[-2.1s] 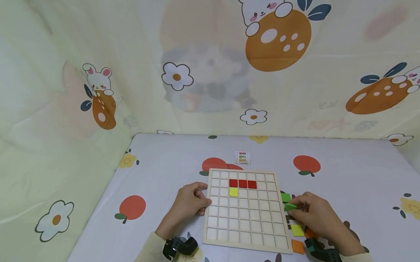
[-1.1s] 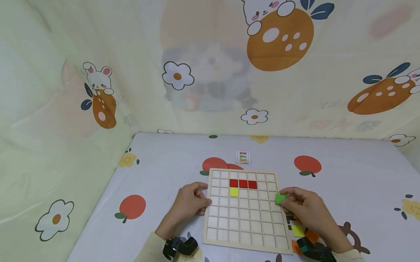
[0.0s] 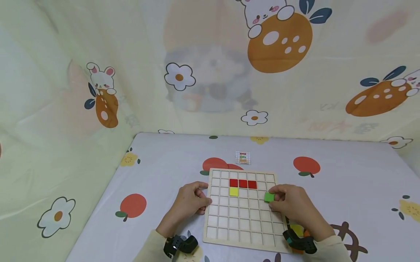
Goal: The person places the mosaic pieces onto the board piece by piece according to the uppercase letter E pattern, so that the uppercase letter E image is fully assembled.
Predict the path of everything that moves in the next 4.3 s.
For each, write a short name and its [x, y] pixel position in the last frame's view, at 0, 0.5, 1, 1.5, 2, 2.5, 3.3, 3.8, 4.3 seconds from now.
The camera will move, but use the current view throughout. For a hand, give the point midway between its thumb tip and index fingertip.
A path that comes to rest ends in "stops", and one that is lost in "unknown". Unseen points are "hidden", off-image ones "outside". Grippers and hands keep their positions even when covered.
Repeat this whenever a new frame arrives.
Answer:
green square tile: [269, 197] [248, 198] [238, 198] [235, 198] [234, 199] stops
right hand: [273, 197] [254, 198] [244, 199] [242, 199] [241, 199] [240, 199] [241, 197] [247, 193] [242, 200]

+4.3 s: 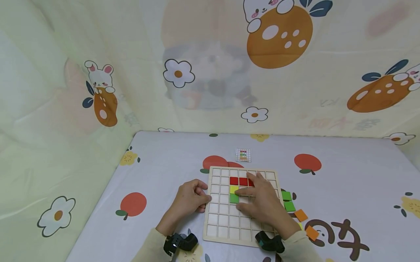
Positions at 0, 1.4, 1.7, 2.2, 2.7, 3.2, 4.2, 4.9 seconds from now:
right hand: [243, 197] [288, 185] [291, 193] [291, 196] [293, 202] [294, 198] [295, 196] [290, 195]

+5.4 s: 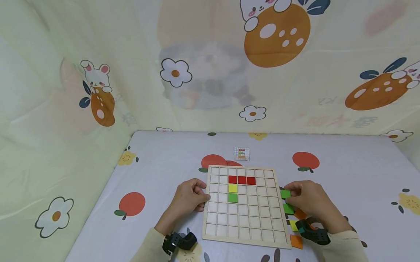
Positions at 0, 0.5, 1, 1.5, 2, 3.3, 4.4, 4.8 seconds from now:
green square tile: [285, 194] [285, 191] [278, 190] [262, 192] [251, 193] [243, 197] stops
right hand: [289, 193] [289, 191] [281, 191] [266, 193] [256, 193] [249, 196] stops

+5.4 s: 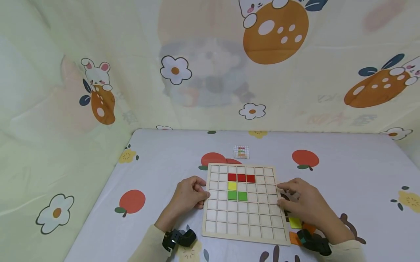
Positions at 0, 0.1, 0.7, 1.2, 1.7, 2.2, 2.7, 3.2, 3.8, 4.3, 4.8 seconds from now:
green square tile: hidden hidden [288, 203] [287, 202] [282, 196] [282, 196] [277, 196] [263, 195] [255, 196] stops
right hand: [280, 192] [284, 195] [289, 202] [288, 199] [284, 195] [285, 196] [280, 196] [267, 195] [259, 196] stops

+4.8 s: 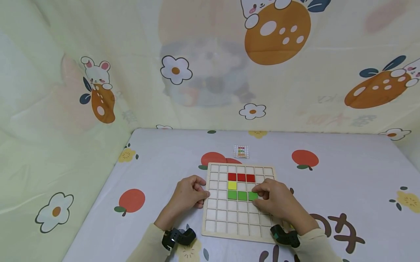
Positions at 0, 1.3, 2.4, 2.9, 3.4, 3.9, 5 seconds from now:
yellow square tile: [294, 222] [294, 222] [294, 222] [295, 221] [295, 221] [295, 223] [286, 214]
right hand: [258, 196] [260, 192] [297, 215] [298, 219] [294, 219] [295, 219] [291, 212]

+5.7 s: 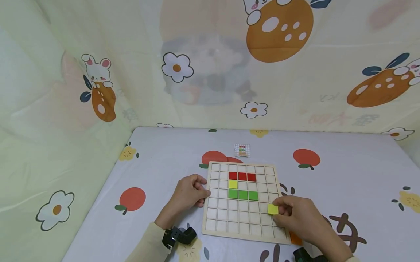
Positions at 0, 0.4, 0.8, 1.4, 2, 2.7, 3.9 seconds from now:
yellow square tile: [273, 209] [254, 206] [242, 204] [235, 204] stops
right hand: [277, 210] [259, 207] [247, 204] [241, 203] [241, 203] [240, 204] [295, 227]

